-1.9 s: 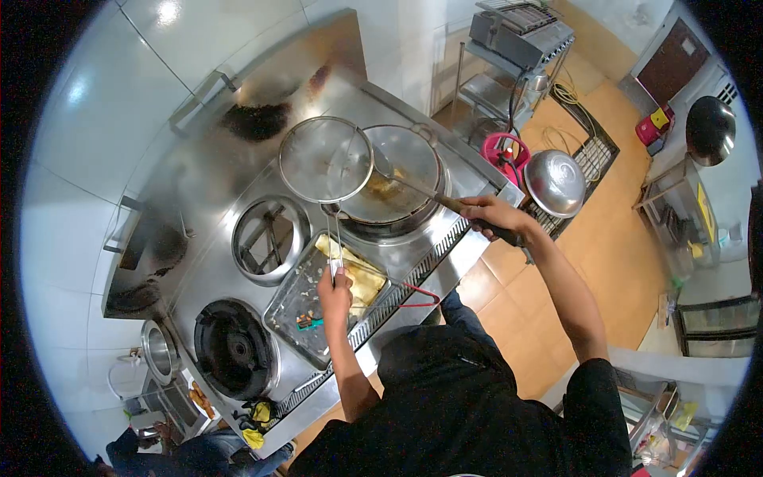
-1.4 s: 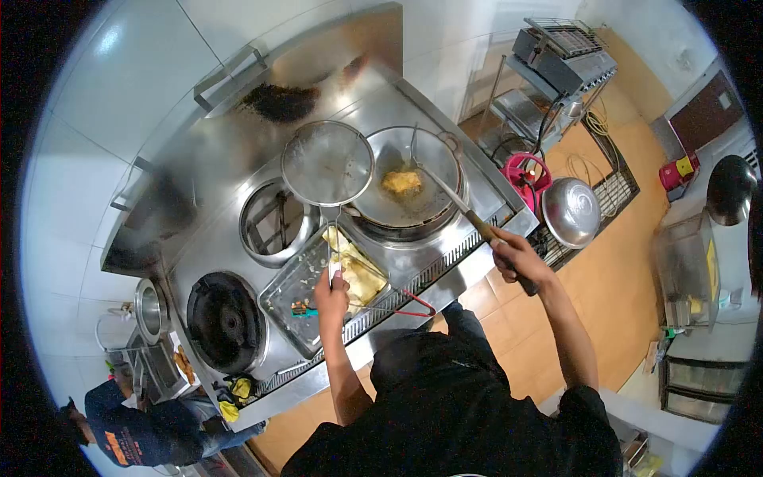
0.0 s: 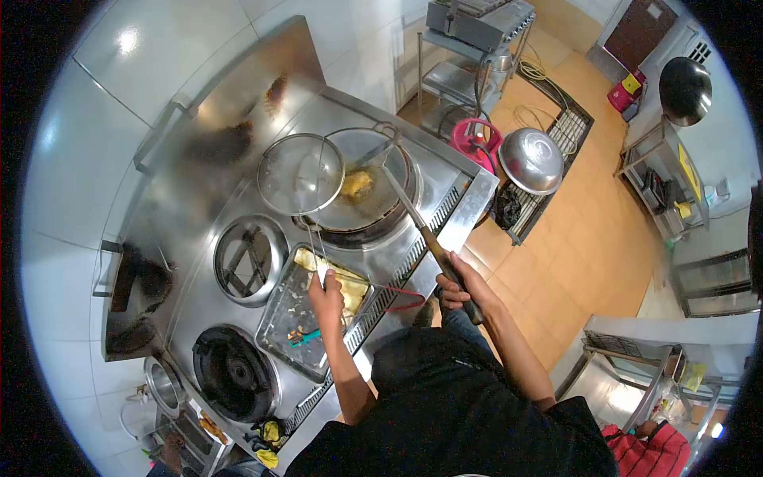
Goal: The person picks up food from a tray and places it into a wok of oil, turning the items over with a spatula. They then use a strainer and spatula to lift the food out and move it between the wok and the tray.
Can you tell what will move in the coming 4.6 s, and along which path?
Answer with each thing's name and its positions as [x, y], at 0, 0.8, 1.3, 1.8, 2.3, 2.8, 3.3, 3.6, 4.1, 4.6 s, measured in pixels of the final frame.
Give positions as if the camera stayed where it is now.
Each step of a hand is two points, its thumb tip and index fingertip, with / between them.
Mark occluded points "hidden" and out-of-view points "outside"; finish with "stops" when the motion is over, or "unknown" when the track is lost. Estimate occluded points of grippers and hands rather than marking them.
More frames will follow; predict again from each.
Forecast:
round wire mesh strainer: [300, 174] [301, 186] [300, 184] [297, 189] [289, 180] [295, 181] [302, 181] [293, 187] [285, 194] [281, 188]
long metal spatula with wooden handle: [411, 211] [407, 221] [407, 216] [410, 225] [408, 232] [411, 227] [415, 228] [414, 221] [416, 192] [387, 178]
left hand: [330, 269]/[333, 274] [330, 281]/[334, 283] [329, 287]/[333, 290] [328, 289]/[332, 291] [320, 286]/[322, 288] [323, 285]/[327, 288] [324, 279]/[328, 283] [322, 283]/[326, 287] [317, 288]/[322, 290] [317, 289]/[320, 293]
right hand: [453, 251]/[436, 258] [444, 259]/[431, 249] [445, 261]/[432, 249] [444, 271]/[430, 260] [442, 277]/[429, 265] [445, 270]/[430, 261] [448, 269]/[432, 261] [448, 259]/[440, 247] [459, 186]/[450, 181] [406, 171]/[418, 158]

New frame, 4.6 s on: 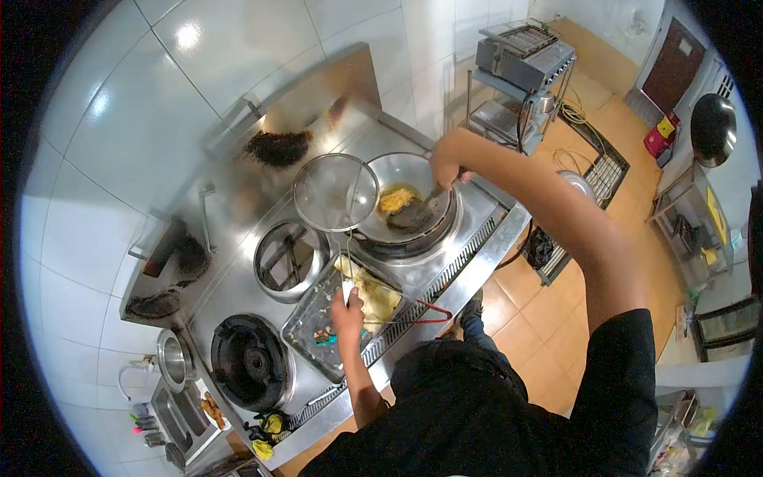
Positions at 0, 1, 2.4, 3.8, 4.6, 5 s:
long metal spatula with wooden handle: [433, 194] [429, 211] [427, 205] [445, 201] [464, 160] [459, 153]
golden fried food piece: [396, 199] [391, 185] [388, 172] [392, 194] stops
left hand: [355, 288]/[356, 292] [356, 289]/[357, 292] [354, 290]/[356, 293] [358, 286]/[360, 291] [382, 268]/[380, 270] [378, 269]/[371, 268]
right hand: [450, 190]/[461, 180] [455, 215]/[452, 211] [464, 219]/[462, 215] [475, 226]/[470, 212] [505, 172]/[486, 158] [496, 151]/[492, 149]

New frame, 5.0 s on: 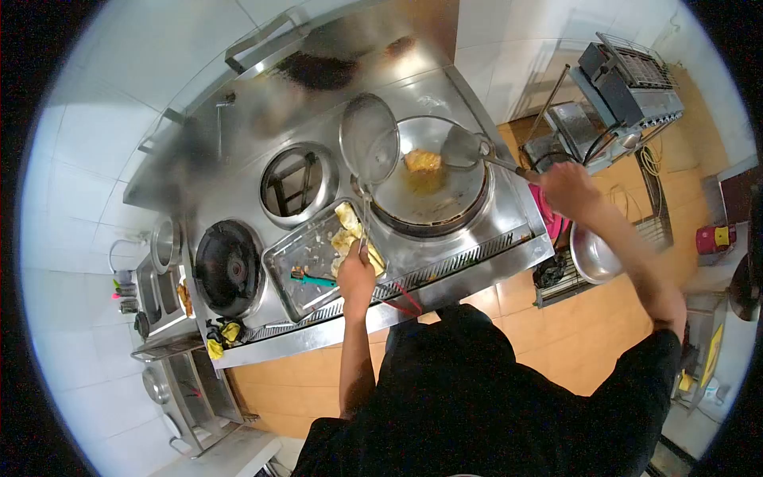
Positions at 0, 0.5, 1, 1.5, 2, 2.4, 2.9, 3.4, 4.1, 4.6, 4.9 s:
round wire mesh strainer: [368, 140] [356, 150] [355, 154] [360, 157] [364, 156] [365, 135] [383, 138] [374, 153] [359, 151] [374, 154] [373, 155]
long metal spatula with wooden handle: [507, 166] [468, 174] [461, 181] [458, 192] [452, 195] [454, 204] [459, 203] [473, 208] [465, 196] [473, 208] [468, 202]
left hand: [364, 247]/[360, 241] [347, 246]/[347, 237] [350, 250]/[346, 238] [347, 252]/[347, 240] [347, 250]/[345, 239] [344, 240]/[343, 228] [360, 240]/[356, 228] [346, 246]/[345, 234] [339, 247]/[338, 236] [345, 246]/[342, 232] [350, 245]/[347, 233]
right hand: [548, 187]/[545, 181] [515, 162]/[507, 160] [508, 172]/[499, 171] [506, 195]/[496, 186] [502, 212]/[492, 199] [497, 229]/[482, 212] [490, 232]/[488, 217] [515, 230]/[502, 211] [511, 219]/[484, 196] [515, 243]/[503, 214] [519, 233]/[502, 210]

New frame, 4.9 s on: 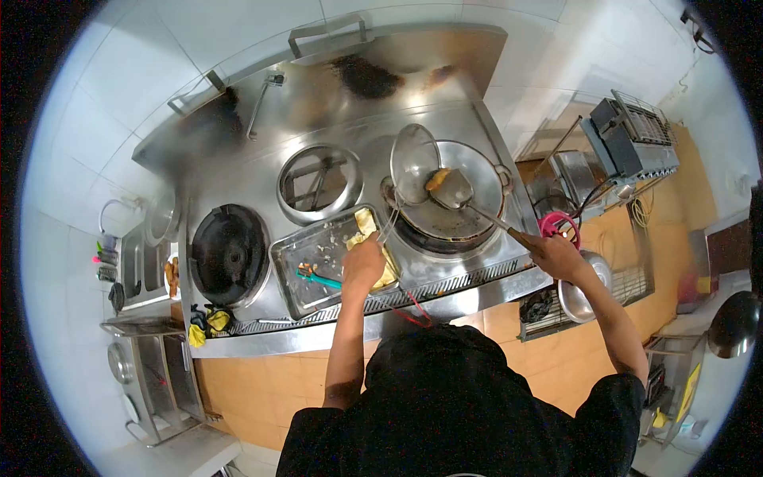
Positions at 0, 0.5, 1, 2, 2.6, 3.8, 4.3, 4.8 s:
round wire mesh strainer: [416, 165] [418, 180] [417, 171] [432, 173] [443, 179] [449, 180] [455, 188] [444, 182]
long metal spatula with wooden handle: [495, 221] [495, 186] [524, 200] [487, 208] [480, 228] [505, 198] [506, 200] [493, 217]
golden fried food piece: [438, 180] [441, 186] [443, 174] [432, 183] [427, 196] [439, 190] [451, 196] [440, 187]
left hand: [379, 245]/[376, 234] [385, 253]/[385, 250] [390, 259]/[390, 259] [403, 263]/[410, 265] [420, 263]/[415, 268] [434, 270]/[434, 284] [437, 281]/[437, 298] [429, 273]/[424, 283]
right hand: [536, 253]/[523, 231] [540, 226]/[528, 201] [545, 259]/[545, 233] [501, 265]/[506, 239] [500, 280]/[500, 257] [524, 267]/[517, 235] [522, 269]/[518, 237] [510, 280]/[506, 254]

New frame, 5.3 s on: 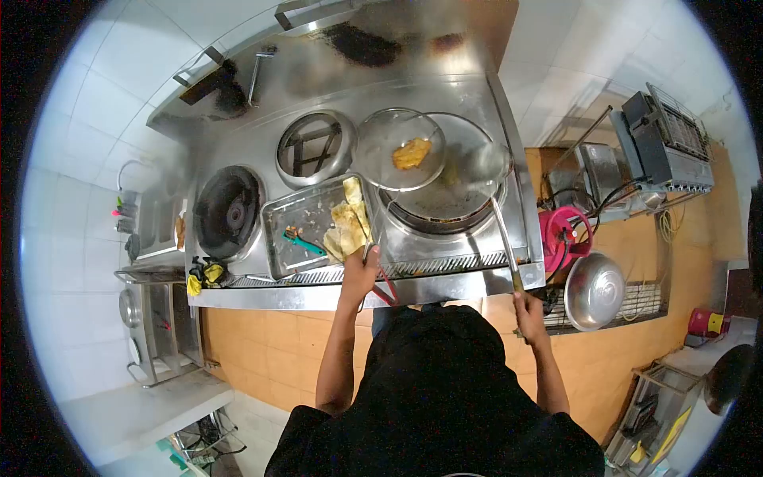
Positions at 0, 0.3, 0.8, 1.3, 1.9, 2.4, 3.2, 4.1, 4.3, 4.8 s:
round wire mesh strainer: [401, 149] [401, 145] [408, 147] [418, 153] [432, 160] [421, 151] [421, 159] [437, 160] [454, 157] [442, 160]
golden fried food piece: [411, 154] [411, 150] [421, 151] [431, 157] [445, 167] [433, 153] [420, 160] [435, 152] stops
left hand: [376, 246]/[375, 256] [376, 244]/[376, 256] [387, 248]/[386, 256] [385, 246]/[383, 257] [405, 263]/[409, 262] [414, 279]/[416, 261] [375, 263]/[381, 262] [444, 254]/[447, 255] [453, 262]/[454, 263] [457, 261]/[459, 264]
right hand: [515, 290]/[516, 306] [524, 296]/[531, 309] [534, 277]/[545, 277] [519, 288]/[535, 276] [411, 260]/[406, 257] [418, 240]/[414, 246] [441, 251]/[434, 264] [463, 251]/[455, 266] [470, 247]/[461, 261] [477, 252]/[472, 269]

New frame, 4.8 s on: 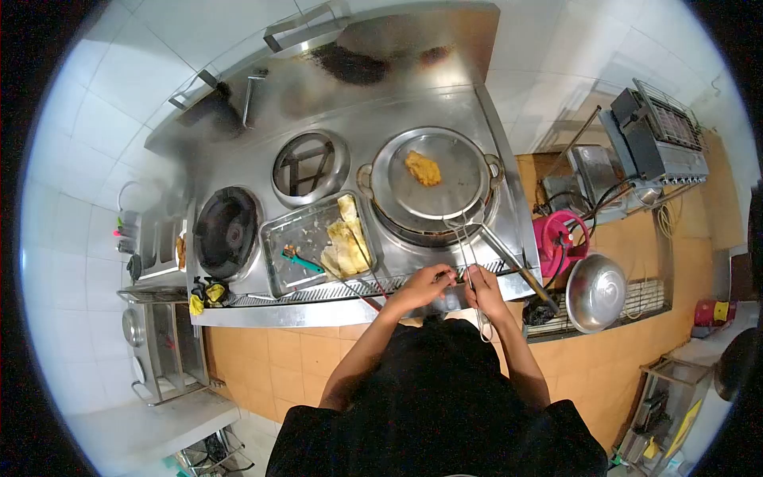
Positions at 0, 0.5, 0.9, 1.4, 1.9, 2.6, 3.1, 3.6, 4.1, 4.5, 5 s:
round wire mesh strainer: [432, 174] [431, 174] [429, 174] [432, 175] [433, 178] [428, 188] [419, 178] [420, 172] [415, 182] stops
golden fried food piece: [422, 168] [428, 162] [434, 164] [436, 152] [433, 143] [416, 166] [419, 169] [419, 168] [412, 178] [396, 184] [408, 184]
left hand: [452, 273]/[454, 275] [456, 271]/[458, 276] [455, 277]/[455, 281] [459, 281]/[457, 284] [463, 285]/[463, 284] [460, 273]/[459, 275] [454, 284]/[454, 286] [454, 272]/[457, 273] [420, 293]/[425, 289] [417, 298]/[420, 296] [415, 293]/[422, 300]
right hand: [471, 263]/[466, 280] [468, 263]/[463, 281] [471, 261]/[464, 276] [470, 268]/[465, 283] [471, 266]/[464, 284] [462, 263]/[457, 277] [457, 272]/[453, 288] [459, 259]/[455, 277] [452, 273]/[447, 292] [437, 280]/[430, 297] [441, 279]/[435, 297]

